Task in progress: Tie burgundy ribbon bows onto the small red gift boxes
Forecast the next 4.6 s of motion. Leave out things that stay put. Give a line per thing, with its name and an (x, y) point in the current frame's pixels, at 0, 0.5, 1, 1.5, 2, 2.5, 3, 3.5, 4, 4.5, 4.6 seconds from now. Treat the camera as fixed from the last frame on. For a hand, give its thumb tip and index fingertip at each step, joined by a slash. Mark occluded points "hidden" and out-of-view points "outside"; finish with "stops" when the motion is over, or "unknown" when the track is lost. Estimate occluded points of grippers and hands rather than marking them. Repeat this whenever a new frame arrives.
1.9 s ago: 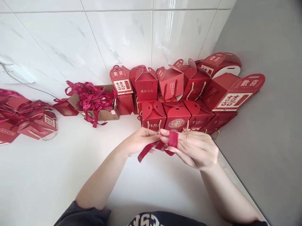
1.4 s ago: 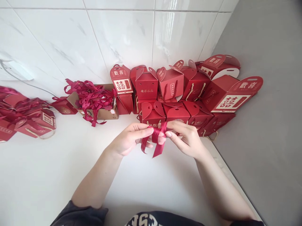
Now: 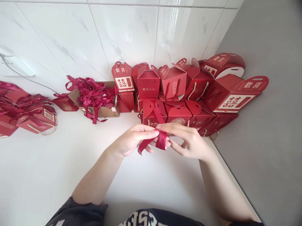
burgundy satin ribbon: (159, 139) (165, 141) (173, 146) (154, 154) (156, 164) (161, 155) (166, 162) (164, 145) (165, 170) (172, 167) (166, 159)
small red gift box with gold rope handle: (154, 114) (154, 114) (154, 114) (154, 114) (154, 114) (155, 116) (143, 151) (150, 159) (149, 157) stops
left hand: (160, 133)/(168, 141) (165, 141)/(169, 141) (154, 129)/(157, 136) (170, 150)/(175, 162) (151, 117)/(145, 107) (143, 106)/(142, 109) (120, 138)/(118, 152) (140, 157)/(144, 154) (144, 162)/(149, 159) (150, 164)/(148, 153) (154, 167)/(150, 156)
right hand: (169, 139)/(159, 133) (163, 149)/(162, 156) (198, 126)/(188, 122) (171, 148)/(156, 141) (158, 154)/(156, 156) (146, 168)/(143, 169) (168, 151)/(165, 151) (154, 163)/(153, 151) (161, 160)/(163, 162) (169, 148)/(170, 144) (169, 147)/(172, 144)

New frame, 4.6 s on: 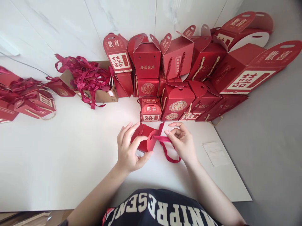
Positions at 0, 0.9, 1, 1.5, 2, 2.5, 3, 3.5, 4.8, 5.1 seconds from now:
burgundy satin ribbon: (163, 142) (158, 140) (158, 139) (159, 144) (149, 140) (141, 137) (140, 138) (128, 133) (150, 139) (150, 135)
small red gift box with gold rope handle: (145, 138) (147, 140) (148, 140) (144, 141) (138, 144) (136, 142) (134, 144) (134, 145) (137, 141) (136, 141)
left hand: (151, 149)/(147, 139) (146, 144)/(150, 135) (147, 144)/(152, 132) (135, 133)/(140, 128) (129, 129)/(131, 125) (134, 144)/(135, 129) (122, 133)/(126, 136) (123, 133)/(126, 138) (123, 139)/(130, 132) (118, 134)/(125, 131)
right hand: (167, 130)/(170, 127) (163, 136)/(165, 134) (162, 136)/(164, 135) (162, 133)/(159, 134) (144, 132)/(143, 136) (149, 113)/(142, 117) (129, 131)/(131, 138) (128, 131)/(129, 138) (154, 139)/(155, 141) (159, 136)/(156, 139)

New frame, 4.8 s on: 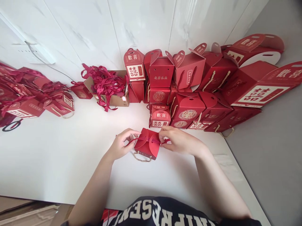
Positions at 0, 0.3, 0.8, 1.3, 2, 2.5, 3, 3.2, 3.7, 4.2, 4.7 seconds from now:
burgundy satin ribbon: (159, 143) (160, 139) (159, 137) (169, 144) (168, 116) (165, 115) (169, 124) (167, 122) (167, 117) (167, 120) (184, 118)
small red gift box with gold rope handle: (148, 144) (147, 143) (147, 144) (150, 150) (153, 160) (155, 160) (160, 147) (158, 146) (160, 144) (160, 143) (159, 146)
left hand: (134, 141)/(141, 135) (130, 135)/(136, 133) (112, 131)/(115, 127) (124, 111)/(123, 106) (178, 104)/(176, 99) (170, 98)/(173, 97) (170, 148)/(162, 128) (162, 146)/(158, 129) (162, 145)/(158, 140) (161, 143)/(155, 140) (164, 154)/(157, 133)
right hand: (164, 144)/(165, 145) (169, 141)/(166, 144) (188, 135)/(183, 138) (211, 147)/(217, 147) (176, 97)/(177, 95) (178, 96)/(179, 81) (185, 97)/(182, 101) (181, 100)/(178, 103) (180, 96)/(174, 98) (180, 104)/(176, 107) (203, 95)/(197, 103)

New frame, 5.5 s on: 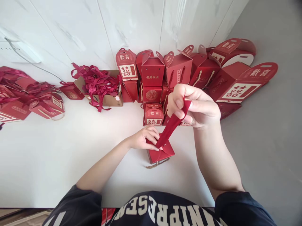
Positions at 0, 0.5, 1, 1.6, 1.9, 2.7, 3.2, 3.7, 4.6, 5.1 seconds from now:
burgundy satin ribbon: (171, 127) (174, 126) (175, 126) (161, 138) (160, 137) (160, 175) (156, 149) (147, 161) (160, 144) (161, 140)
left hand: (160, 150)/(163, 150) (162, 153)/(165, 151) (164, 153)/(167, 151) (164, 152)/(164, 151) (163, 151)/(164, 151) (166, 147)/(164, 151) (165, 148)/(163, 152) (162, 149)/(160, 150) stops
right hand: (185, 100)/(185, 108) (193, 99)/(190, 106) (194, 97)/(191, 103) (174, 138)/(173, 139) (166, 145)/(164, 142) (163, 170)/(159, 153) (127, 172)/(129, 174) (165, 151)/(156, 153) (168, 142)/(169, 143) (162, 144)/(163, 142)

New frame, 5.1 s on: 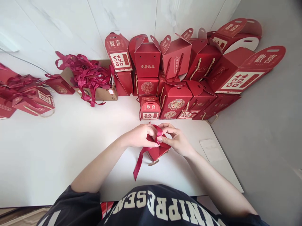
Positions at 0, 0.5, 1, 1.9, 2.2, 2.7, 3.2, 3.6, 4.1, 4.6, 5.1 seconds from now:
burgundy satin ribbon: (157, 135) (161, 140) (158, 144) (152, 146) (152, 144) (162, 140) (166, 135) (159, 135) (160, 132) (161, 136) (160, 137)
left hand: (159, 146)/(159, 146) (158, 145)/(161, 146) (156, 144)/(158, 148) (158, 143)/(160, 145) (153, 140)/(160, 144) (158, 146)/(159, 145) (158, 146)/(160, 145) (158, 145)/(159, 145) (160, 145)/(157, 146) (160, 144)/(150, 147) (159, 140)/(155, 147)
right hand: (158, 139)/(159, 137) (164, 149)/(164, 148) (164, 149)/(162, 151) (160, 147)/(158, 142) (159, 143)/(154, 141) (166, 132)/(163, 132) (202, 120)/(203, 112) (159, 142)/(157, 137) (163, 131)/(162, 129) (162, 145)/(160, 137) (146, 153)/(143, 155)

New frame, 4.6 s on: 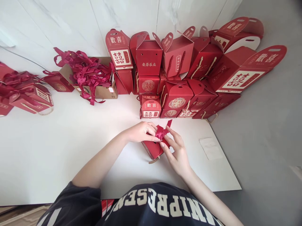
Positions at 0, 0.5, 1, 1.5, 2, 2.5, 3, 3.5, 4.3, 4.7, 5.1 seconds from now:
burgundy satin ribbon: (161, 134) (161, 135) (157, 139) (150, 143) (157, 133) (158, 140) (155, 143) (158, 144) (156, 144) (156, 142) (153, 143)
small red gift box with gold rope handle: (155, 146) (154, 143) (159, 143) (158, 144) (156, 146) (150, 149) (150, 149) (155, 149) (151, 142) stops
left hand: (161, 142)/(151, 145) (160, 138)/(155, 145) (160, 140)/(160, 145) unknown
right hand: (162, 143)/(161, 135) (147, 151)/(145, 153) (134, 158)/(132, 161) (150, 151)/(150, 149) (157, 137)/(157, 134) (159, 148)/(158, 147) (162, 152)/(156, 154) (156, 136)/(153, 137) (158, 136)/(157, 135) (159, 137)/(156, 133) (160, 131)/(159, 131)

